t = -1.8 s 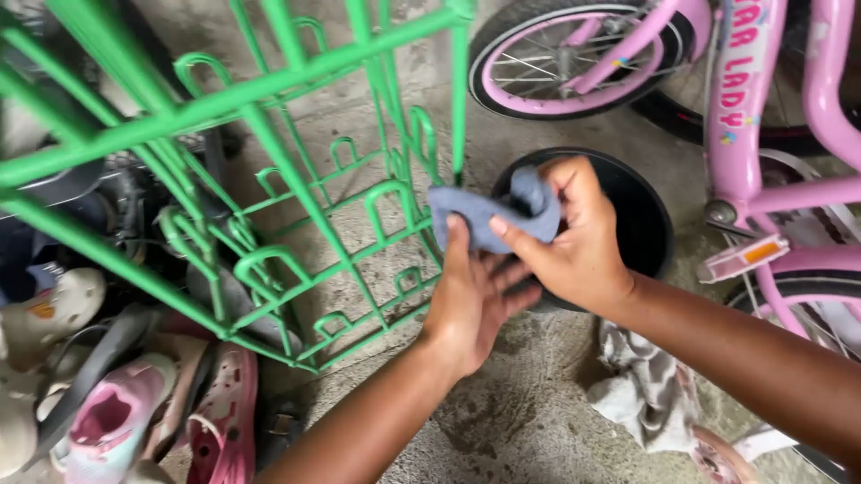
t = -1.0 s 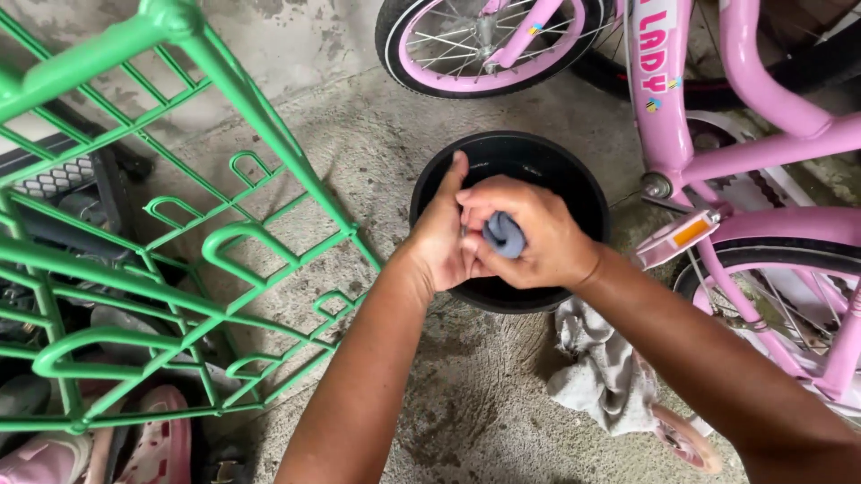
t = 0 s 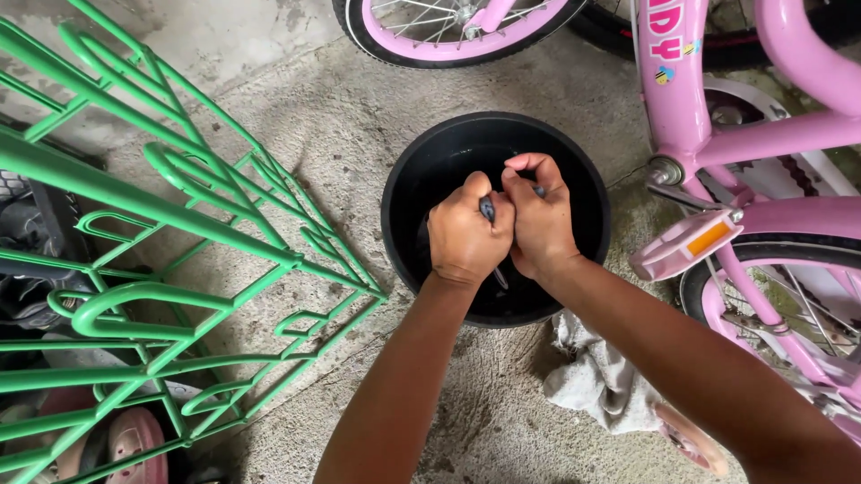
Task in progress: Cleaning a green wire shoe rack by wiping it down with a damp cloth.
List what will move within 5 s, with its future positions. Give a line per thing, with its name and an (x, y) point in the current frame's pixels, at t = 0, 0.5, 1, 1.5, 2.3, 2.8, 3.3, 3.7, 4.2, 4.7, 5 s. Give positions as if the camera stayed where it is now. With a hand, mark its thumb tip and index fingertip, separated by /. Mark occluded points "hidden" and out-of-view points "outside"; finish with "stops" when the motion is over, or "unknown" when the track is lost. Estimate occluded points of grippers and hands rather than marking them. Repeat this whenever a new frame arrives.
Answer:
blue-gray cloth: (495, 207) (481, 264) (264, 448) outside outside (102, 467) (51, 351) (177, 412) (177, 365) (140, 393) (135, 412)
green wire shoe rack: (161, 269) (161, 269) (161, 269) (161, 269) (105, 194) (105, 206) (118, 213) (136, 210) (160, 204) (155, 209) (152, 208)
left hand: (490, 184)/(487, 193) (465, 252)/(464, 225) (139, 472)/(173, 449) outside unknown
right hand: (510, 174)/(510, 167) (473, 243)/(492, 154) (355, 369)/(309, 355) outside outside (170, 430)/(177, 465) (34, 322)/outside (212, 382)/(211, 402) (167, 365)/(139, 320) (141, 420)/(101, 423) (126, 396)/(87, 360)

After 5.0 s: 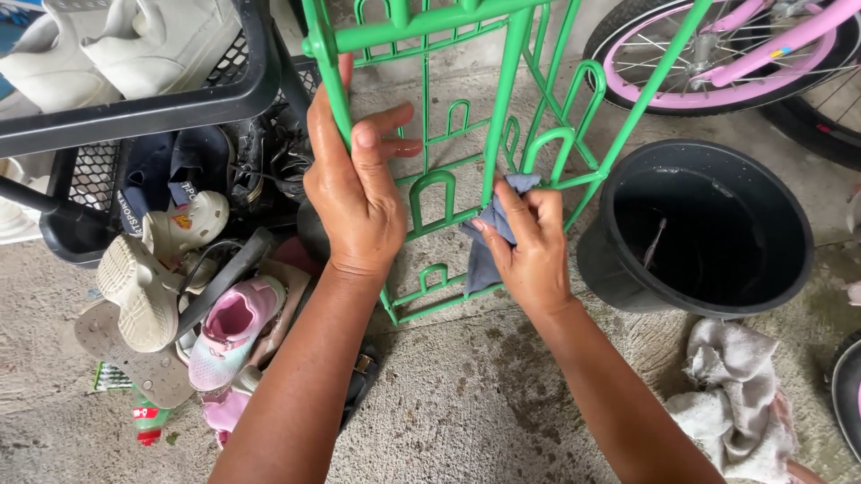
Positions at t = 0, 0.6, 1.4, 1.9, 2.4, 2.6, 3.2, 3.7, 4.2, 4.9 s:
blue-gray cloth: (492, 231) (419, 228) (471, 258) (460, 260) (496, 232) (473, 231) (441, 258) (459, 260) (492, 258) (505, 267)
left hand: (356, 131)/(344, 69) (353, 139)/(365, 86) (355, 163)/(388, 142) (356, 162)/(389, 150) (361, 163)/(394, 155) (351, 166)/(386, 147) (357, 221)/(349, 171) (360, 233)/(354, 184) (358, 237)/(340, 193) (357, 215)/(396, 247)
right hand: (480, 222)/(499, 182) (431, 197)/(439, 156) (437, 265)/(426, 260) (456, 230)/(453, 204) (535, 208)/(555, 174) (465, 210)/(489, 181) (439, 271)/(427, 251) (398, 278)/(381, 247) (519, 241)/(515, 213) (515, 240)/(521, 233)

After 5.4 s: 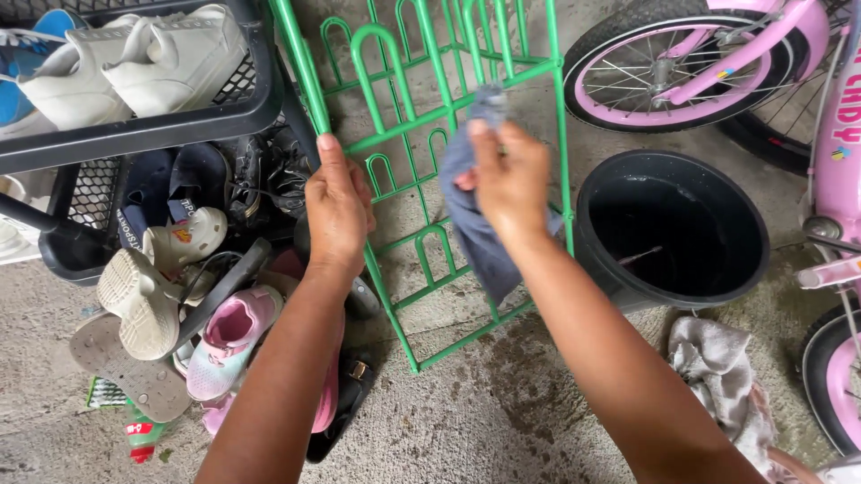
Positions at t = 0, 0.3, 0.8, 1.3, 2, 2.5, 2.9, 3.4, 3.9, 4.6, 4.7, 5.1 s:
blue-gray cloth: (474, 202) (464, 212) (490, 246) (612, 208) (475, 282) (455, 276) (439, 253) (419, 267) (418, 274) (456, 272) (432, 279) (455, 213)
green wire shoe rack: (437, 141) (436, 142) (444, 147) (446, 140) (450, 159) (444, 162) (438, 157) stops
left hand: (322, 138)/(362, 190) (342, 140)/(365, 192) (340, 142)/(359, 188) (344, 136)/(354, 183) (364, 222)/(377, 213) (353, 217)/(378, 228) (350, 205)/(377, 221) (353, 205)/(382, 223) (344, 193)/(376, 209) (341, 192)/(375, 199) stops
right hand: (479, 124)/(469, 149) (440, 136)/(466, 148) (467, 250)/(486, 253) (668, 177)/(679, 162) (464, 239)/(488, 230) (467, 244)/(477, 233) (451, 226)/(490, 206) (415, 226)/(410, 219) (403, 259)/(412, 256) (390, 269)/(384, 263) (423, 264)/(410, 260) (460, 141)/(469, 109)

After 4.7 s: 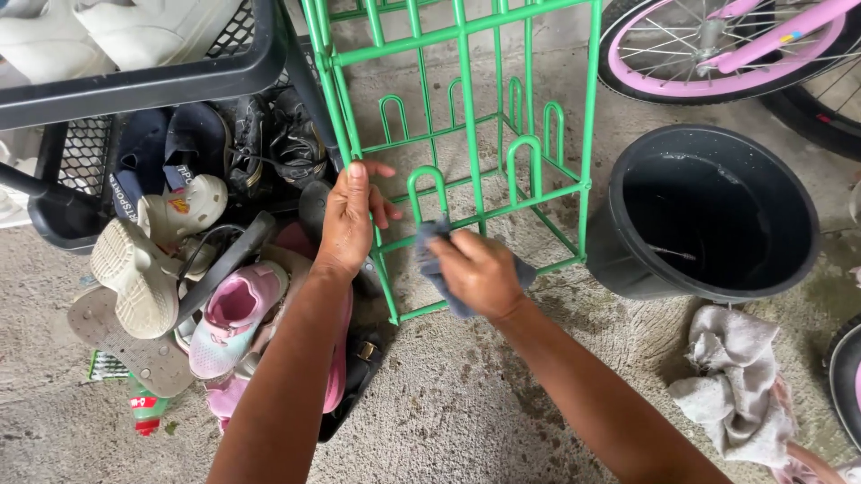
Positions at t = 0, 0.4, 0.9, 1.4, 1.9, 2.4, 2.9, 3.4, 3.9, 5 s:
blue-gray cloth: (451, 265) (482, 194) (462, 227) (451, 227) (500, 240) (547, 235) (506, 218) (513, 258) (543, 228) (569, 258)
left hand: (355, 167)/(390, 174) (351, 164)/(390, 171) (348, 165)/(388, 175) (348, 159)/(388, 171) (354, 160)/(391, 173) (347, 155)/(387, 173) (365, 155)/(406, 173) (366, 162)/(405, 181) (387, 195)/(410, 199) (331, 206)/(271, 185)
right hand: (441, 249)/(427, 243) (493, 110)/(505, 71) (455, 191)/(478, 166) (441, 241)/(419, 224) (527, 211)/(526, 177) (595, 206)/(590, 196) (508, 202)/(504, 194) (519, 284)/(521, 280) (551, 196)/(562, 206) (562, 236)/(565, 163)

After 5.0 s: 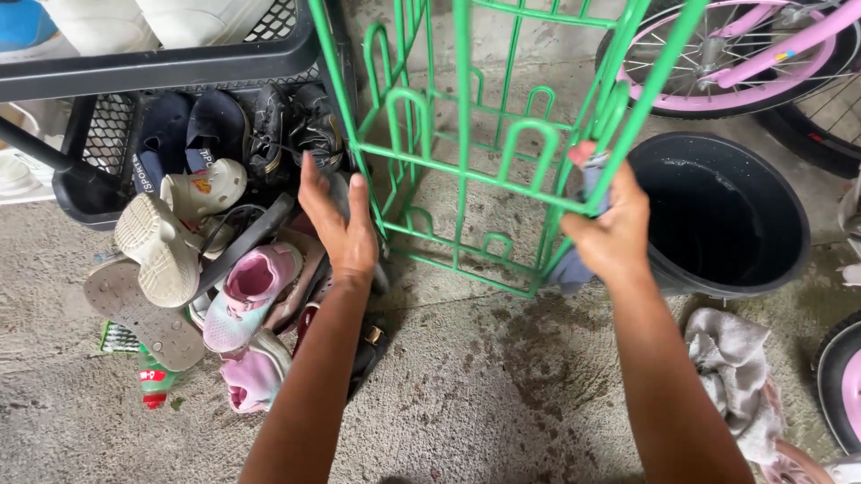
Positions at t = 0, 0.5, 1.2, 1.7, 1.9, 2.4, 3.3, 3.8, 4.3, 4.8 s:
blue-gray cloth: (579, 235) (629, 222) (532, 181) (481, 209) (482, 222) (488, 229) outside (648, 65) (699, 51) (749, 51)
green wire shoe rack: (484, 121) (536, 113) (544, 96) (543, 103) (544, 99) (552, 82) (564, 53) (564, 54) (571, 47) (577, 45)
left hand: (361, 179)/(306, 157) (444, 145)/(452, 169) (445, 153)/(458, 183) (434, 156)/(440, 153) (435, 157)/(436, 139) (437, 159)/(445, 161) (450, 155)/(467, 184) (447, 152)/(468, 151) (453, 106)/(466, 60) (459, 108)/(469, 68)
right hand: (572, 216)/(578, 147) (643, 177)/(657, 119) (545, 142)/(558, 102) (505, 188)/(497, 160) (500, 190)/(489, 172) (515, 205)/(506, 199) outside outside outside outside

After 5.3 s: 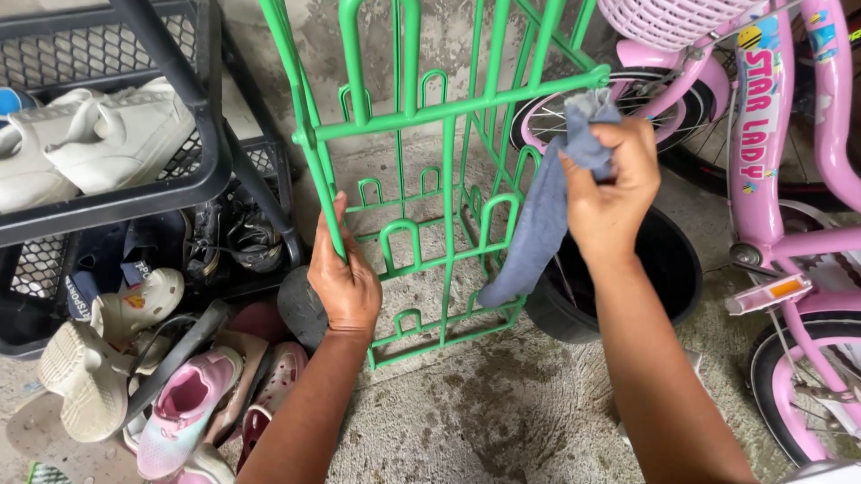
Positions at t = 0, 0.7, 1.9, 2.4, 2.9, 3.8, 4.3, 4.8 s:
blue-gray cloth: (549, 199) (432, 223) (433, 298) (454, 293) (476, 283) (516, 249) (494, 287) (497, 296)
green wire shoe rack: (430, 168) (433, 173) (437, 184) (436, 181) (434, 186) stops
right hand: (565, 148)/(580, 144) (433, 201)/(467, 168) (438, 283)/(435, 272) (462, 271)/(460, 250) (492, 243)/(496, 224) (533, 230)/(517, 210) (503, 258)/(515, 252) (509, 262)/(498, 227)

